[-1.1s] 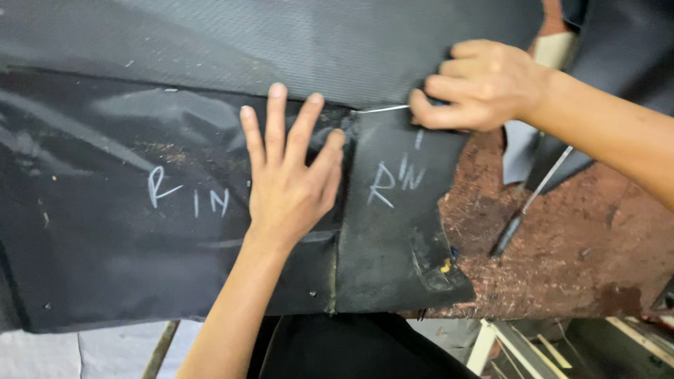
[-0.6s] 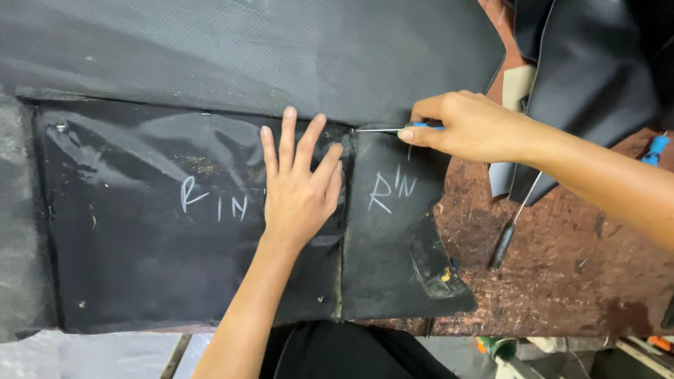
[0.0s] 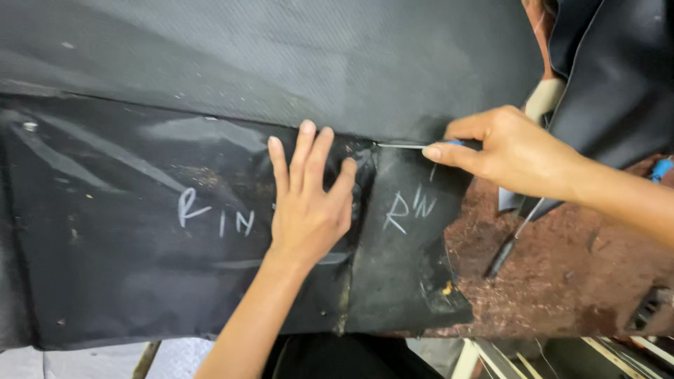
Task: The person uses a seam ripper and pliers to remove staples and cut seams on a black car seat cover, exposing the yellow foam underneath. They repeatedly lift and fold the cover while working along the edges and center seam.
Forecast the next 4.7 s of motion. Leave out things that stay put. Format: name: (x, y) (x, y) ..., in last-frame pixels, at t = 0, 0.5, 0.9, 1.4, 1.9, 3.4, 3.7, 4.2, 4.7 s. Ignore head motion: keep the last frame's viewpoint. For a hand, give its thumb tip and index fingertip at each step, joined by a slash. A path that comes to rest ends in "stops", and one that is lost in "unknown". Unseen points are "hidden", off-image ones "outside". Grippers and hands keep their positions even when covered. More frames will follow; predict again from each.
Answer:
blue-handled screwdriver: (442, 145) (376, 138) (447, 193) (429, 261) (407, 265) (431, 263) (430, 260) (428, 258) (436, 257)
black car seat cover with chalk marks: (200, 216) (200, 216) (200, 216) (200, 216) (200, 216) (198, 206) (193, 203) (182, 202) (188, 205)
left hand: (344, 185)/(349, 162) (335, 176)/(337, 166) (337, 178)/(340, 152) (352, 226)/(351, 189) (247, 349)/(240, 341) (304, 360)/(307, 335) (300, 328)/(305, 323) (244, 259)/(238, 246) (338, 283)/(330, 275)
right hand: (435, 154)/(458, 161) (382, 157)/(400, 128) (443, 211)/(436, 195) (430, 280)/(421, 257) (392, 252)/(399, 251) (420, 249)/(424, 254) (420, 248)/(424, 252) (417, 248)/(420, 251) (425, 243)/(424, 248)

